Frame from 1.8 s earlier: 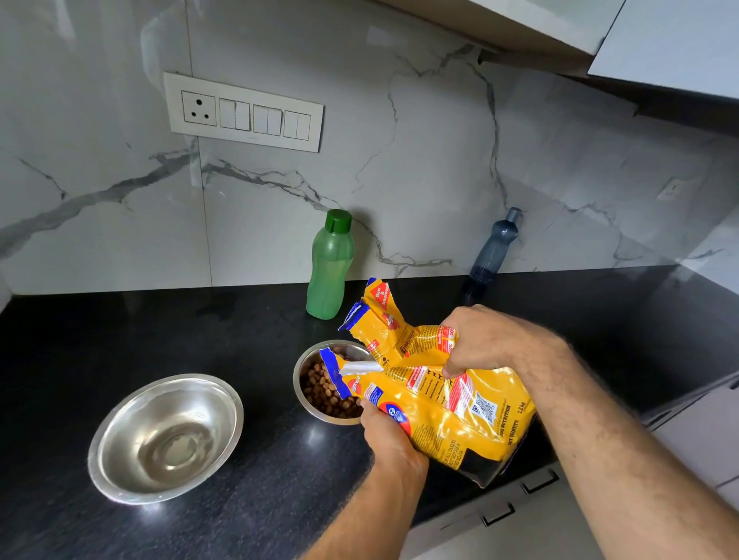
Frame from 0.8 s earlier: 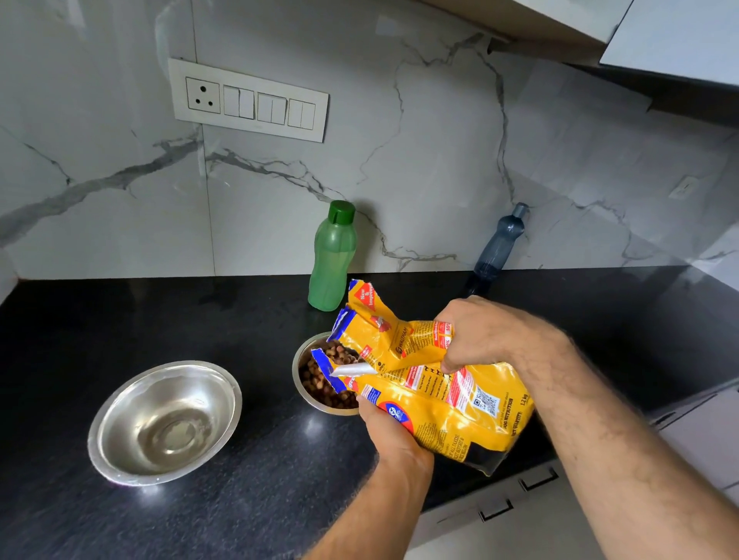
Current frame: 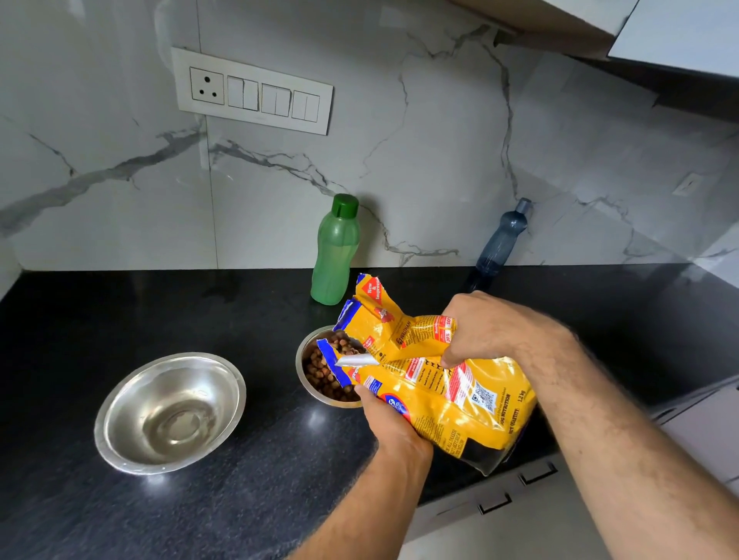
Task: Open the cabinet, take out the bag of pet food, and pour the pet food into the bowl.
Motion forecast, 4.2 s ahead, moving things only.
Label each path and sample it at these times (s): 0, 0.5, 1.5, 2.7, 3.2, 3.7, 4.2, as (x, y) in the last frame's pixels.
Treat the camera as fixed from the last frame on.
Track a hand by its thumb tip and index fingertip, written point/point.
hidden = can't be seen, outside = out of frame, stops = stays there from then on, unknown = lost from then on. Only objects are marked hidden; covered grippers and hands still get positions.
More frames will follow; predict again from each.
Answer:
left hand: (362, 380)/(397, 369) (368, 376)/(408, 366) (383, 367)/(418, 360) (356, 373)/(404, 363) (367, 369)/(409, 362) stops

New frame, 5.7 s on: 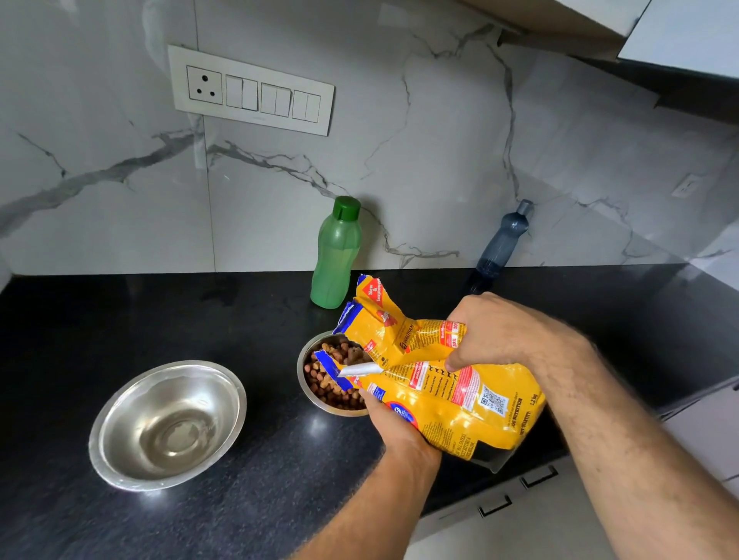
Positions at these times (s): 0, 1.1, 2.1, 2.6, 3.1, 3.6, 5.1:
yellow pet food bag: (436, 390) (444, 391) (446, 399) (451, 402) (450, 418) (448, 437) (451, 460)
left hand: (369, 378)/(412, 366) (387, 376)/(416, 370) (380, 382)/(420, 373) (391, 384)/(427, 377) (385, 389)/(422, 392) (385, 392)/(415, 399) (391, 415)/(398, 406)
right hand: (440, 369)/(451, 357) (447, 372)/(461, 361) (453, 382)/(468, 372) (460, 387)/(476, 380) (464, 411)/(486, 412) (473, 445)/(482, 441) (483, 465)/(494, 464)

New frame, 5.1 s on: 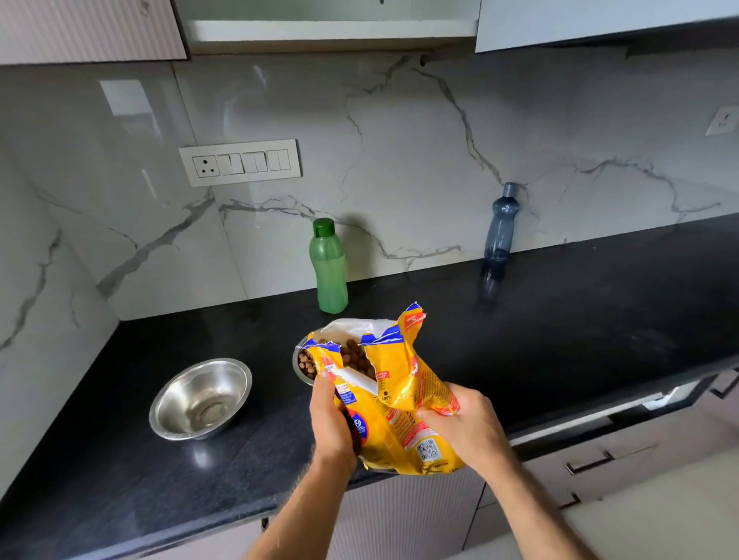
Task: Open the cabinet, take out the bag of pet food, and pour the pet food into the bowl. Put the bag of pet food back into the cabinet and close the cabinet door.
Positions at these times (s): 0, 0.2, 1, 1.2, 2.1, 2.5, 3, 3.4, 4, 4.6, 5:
yellow pet food bag: (387, 404) (378, 406) (322, 330) (316, 313) (329, 226) (328, 175) (317, 57) outside outside outside outside
left hand: (330, 370)/(350, 369) (318, 370)/(342, 370) (269, 290)/(288, 305) (257, 268)/(287, 283) (326, 273)/(300, 247) (314, 215)/(294, 207) (272, 68)/(263, 78) outside outside outside outside
right hand: (412, 405)/(420, 403) (405, 406)/(410, 404) (348, 338)/(351, 327) (335, 323)/(342, 307) (361, 198)/(354, 212) (356, 207)/(344, 185) (343, 101)/(335, 79) outside outside outside outside

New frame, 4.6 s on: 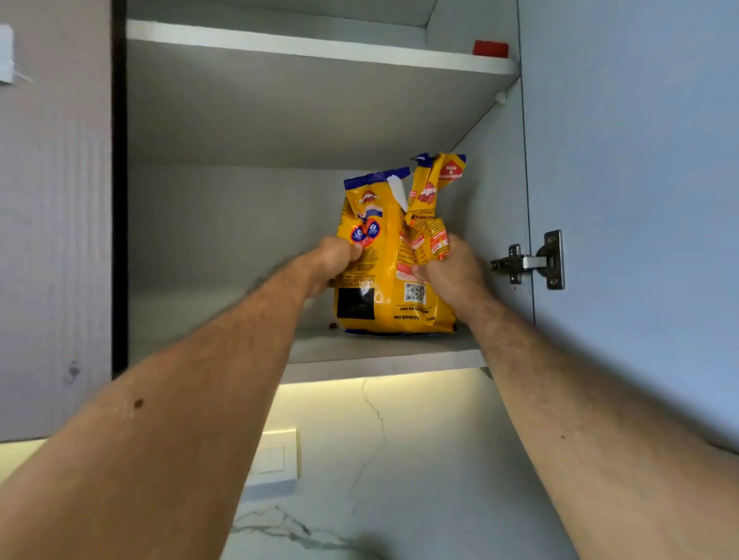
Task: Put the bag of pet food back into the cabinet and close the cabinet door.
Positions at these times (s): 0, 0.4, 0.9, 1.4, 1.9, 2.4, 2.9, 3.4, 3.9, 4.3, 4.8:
yellow pet food bag: (395, 256) (411, 268) (416, 263) (426, 257) (428, 258) (423, 252) (423, 252) (423, 252) (423, 252) (423, 252) hidden
brown cabinet door with instruction sheet: (641, 185) (641, 185) (641, 185) (641, 185) (641, 185) (641, 185) (641, 185) (641, 185) outside outside outside
left hand: (362, 245)/(364, 247) (377, 246)/(374, 243) (381, 262)/(380, 288) (417, 289)/(398, 268) (407, 296)/(399, 275) (349, 308)/(355, 304) (394, 330)/(401, 301) (622, 318)/(602, 237) unknown
right hand: (407, 265)/(417, 250) (405, 278)/(430, 252) (405, 325)/(442, 267) (428, 285)/(457, 263) (442, 288)/(465, 267) (436, 293)/(436, 274) (517, 316)/(510, 292) outside unknown

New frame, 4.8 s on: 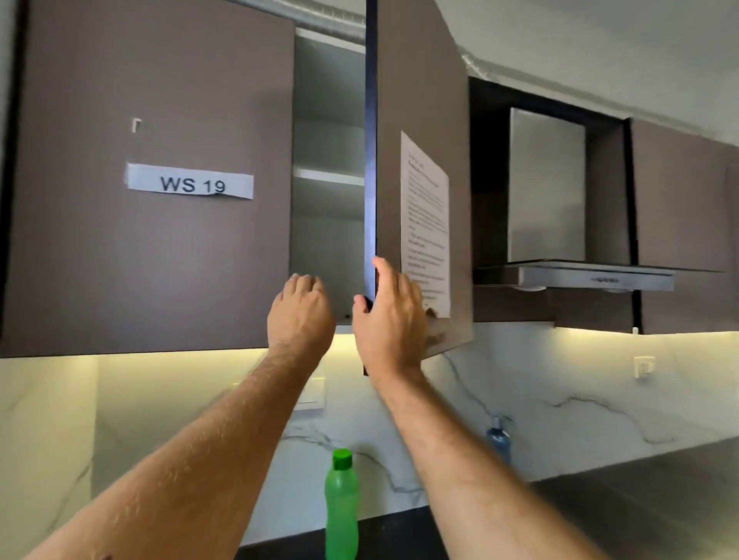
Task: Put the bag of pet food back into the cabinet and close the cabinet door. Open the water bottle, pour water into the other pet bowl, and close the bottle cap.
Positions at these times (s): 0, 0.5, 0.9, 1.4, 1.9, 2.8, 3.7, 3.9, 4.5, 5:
brown cabinet door with instruction sheet: (423, 179) (384, 199) (384, 218) (382, 336) stops
green water bottle: (342, 512) (342, 512) (342, 512) (342, 512) (342, 512) (342, 512) (338, 526) (338, 516) (310, 507) outside
green bottle cap: (342, 458) (342, 458) (342, 458) (342, 458) (342, 458) (342, 458) (341, 458) (337, 452) (310, 441) (293, 525)
left hand: (319, 307)/(316, 279) (259, 310)/(258, 274) (265, 331)/(258, 300) (258, 367)/(261, 329) (243, 453)/(244, 413) (316, 495)/(313, 469) (353, 467)/(336, 447) (350, 462)/(333, 442) (327, 456)/(312, 423) (299, 548)/(295, 504)
right hand: (355, 297)/(375, 262) (313, 321)/(305, 284) (317, 341)/(300, 310) (307, 389)/(294, 349) (300, 476)/(292, 440) (346, 514)/(350, 483) (325, 508)/(340, 483) (322, 505)/(337, 476) (279, 508)/(318, 463) outside/(306, 552)

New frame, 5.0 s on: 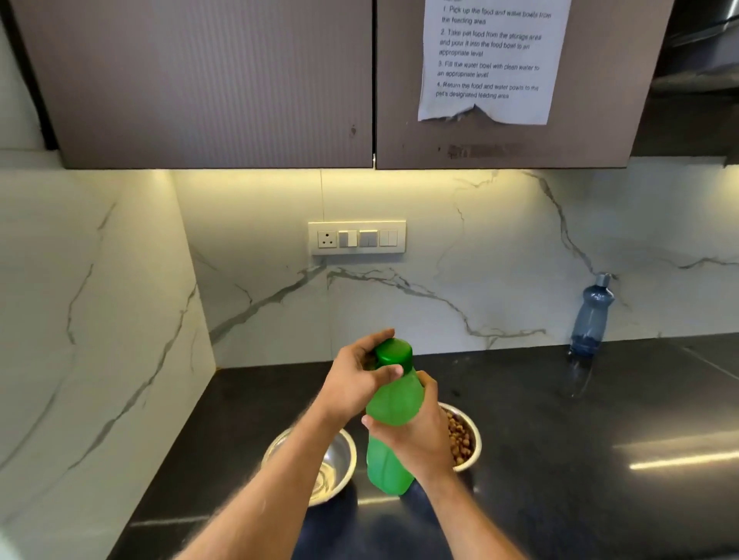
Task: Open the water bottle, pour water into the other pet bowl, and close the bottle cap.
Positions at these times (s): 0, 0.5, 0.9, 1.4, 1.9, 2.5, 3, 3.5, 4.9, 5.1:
green water bottle: (393, 418) (400, 470) (405, 476) (402, 477) stops
green bottle cap: (394, 353) (398, 408) (404, 414) (408, 418) (397, 421) (400, 416) stops
left hand: (401, 374)/(393, 335) (408, 417)/(404, 383) (435, 416)/(393, 387) (422, 442)/(417, 387) (404, 440)/(398, 410) (402, 428)/(407, 395) (414, 428)/(401, 384) (418, 431)/(405, 397) (420, 435)/(400, 395) (404, 438)/(413, 389)
right hand: (360, 423)/(404, 376) (373, 489)/(401, 429) (373, 494)/(402, 429) (375, 503)/(405, 434) (369, 507)/(401, 434) (372, 501)/(403, 436) stops

